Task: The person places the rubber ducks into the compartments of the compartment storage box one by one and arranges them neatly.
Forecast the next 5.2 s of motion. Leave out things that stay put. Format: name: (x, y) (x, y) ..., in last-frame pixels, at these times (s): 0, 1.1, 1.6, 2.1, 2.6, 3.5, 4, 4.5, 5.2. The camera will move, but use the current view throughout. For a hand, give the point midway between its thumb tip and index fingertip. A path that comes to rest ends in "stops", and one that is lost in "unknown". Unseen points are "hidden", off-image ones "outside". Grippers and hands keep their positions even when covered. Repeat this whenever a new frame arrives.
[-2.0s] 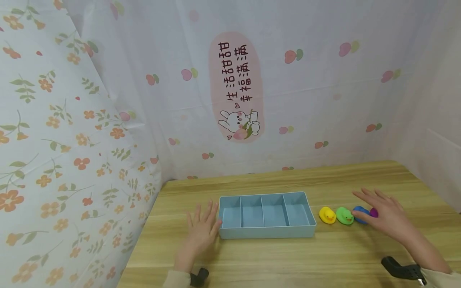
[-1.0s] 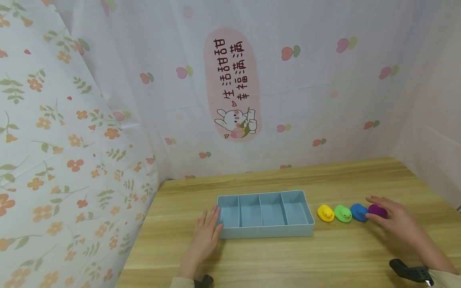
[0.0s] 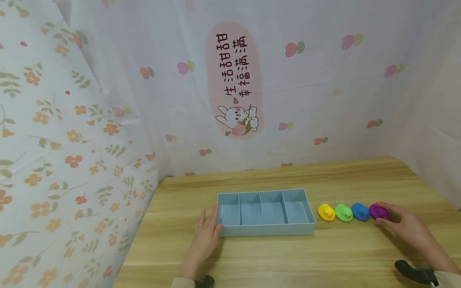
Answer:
purple rubber duck: (379, 211) (379, 211) (378, 206) (375, 205) (367, 202) (346, 197) (335, 196) (321, 196) (309, 196)
right hand: (380, 211) (385, 212) (385, 206) (382, 205) (373, 203) (352, 198) (340, 196) (326, 197) (314, 196)

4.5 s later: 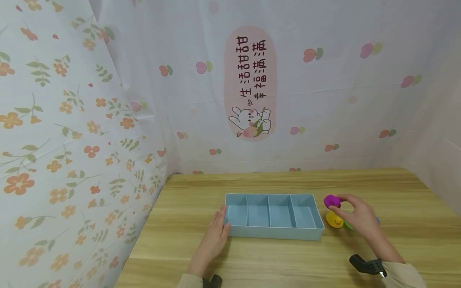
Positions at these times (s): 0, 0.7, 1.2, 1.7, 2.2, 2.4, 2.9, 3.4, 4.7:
purple rubber duck: (332, 202) (320, 201) (310, 200) (299, 201) (292, 202) (287, 202) (276, 200) (264, 200) (242, 201)
right hand: (336, 204) (324, 202) (314, 202) (302, 202) (295, 204) (291, 204) (278, 202) (266, 202) (243, 203)

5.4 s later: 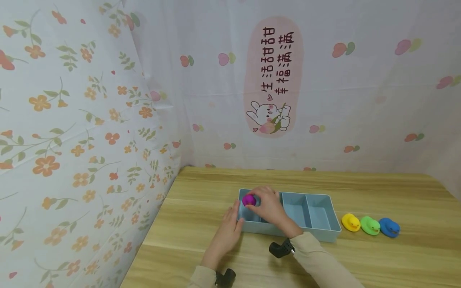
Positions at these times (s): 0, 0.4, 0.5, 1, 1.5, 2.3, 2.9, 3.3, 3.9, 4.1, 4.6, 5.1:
purple rubber duck: (249, 201) (250, 204) (249, 206) (248, 209) stops
right hand: (248, 203) (250, 208) (250, 210) (251, 212) (250, 212) (247, 208) (251, 206) (257, 206) (268, 205) (273, 205) (284, 205) (295, 206)

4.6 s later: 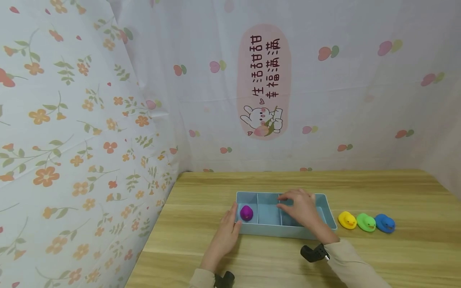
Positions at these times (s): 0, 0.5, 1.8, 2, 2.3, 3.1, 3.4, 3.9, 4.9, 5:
right hand: (280, 204) (290, 204) (323, 204) (332, 206) (340, 207) (365, 212) (375, 215) (385, 214) (386, 221) (386, 220)

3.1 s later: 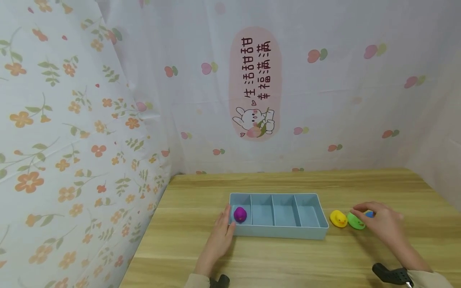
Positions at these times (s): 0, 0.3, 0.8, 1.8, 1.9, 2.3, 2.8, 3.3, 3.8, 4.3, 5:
blue rubber duck: (370, 215) (370, 215) (370, 215) (374, 219) (375, 219) (375, 220) (376, 219) (377, 218) (376, 213) (366, 208) (346, 201)
right hand: (356, 211) (365, 213) (374, 213) (375, 219) (375, 219) (376, 219) (379, 220) (381, 219) (379, 215) (370, 209) (348, 203)

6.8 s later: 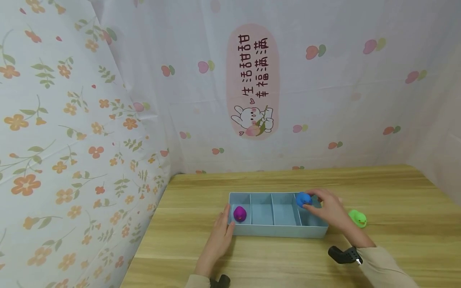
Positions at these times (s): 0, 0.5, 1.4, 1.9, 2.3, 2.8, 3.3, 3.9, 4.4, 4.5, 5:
blue rubber duck: (304, 199) (294, 198) (279, 198) (266, 201) (262, 206) (260, 210) stops
right hand: (307, 201) (297, 200) (282, 199) (269, 204) (263, 210) (262, 214) (261, 216) (261, 215) (263, 209) (264, 208) (275, 204)

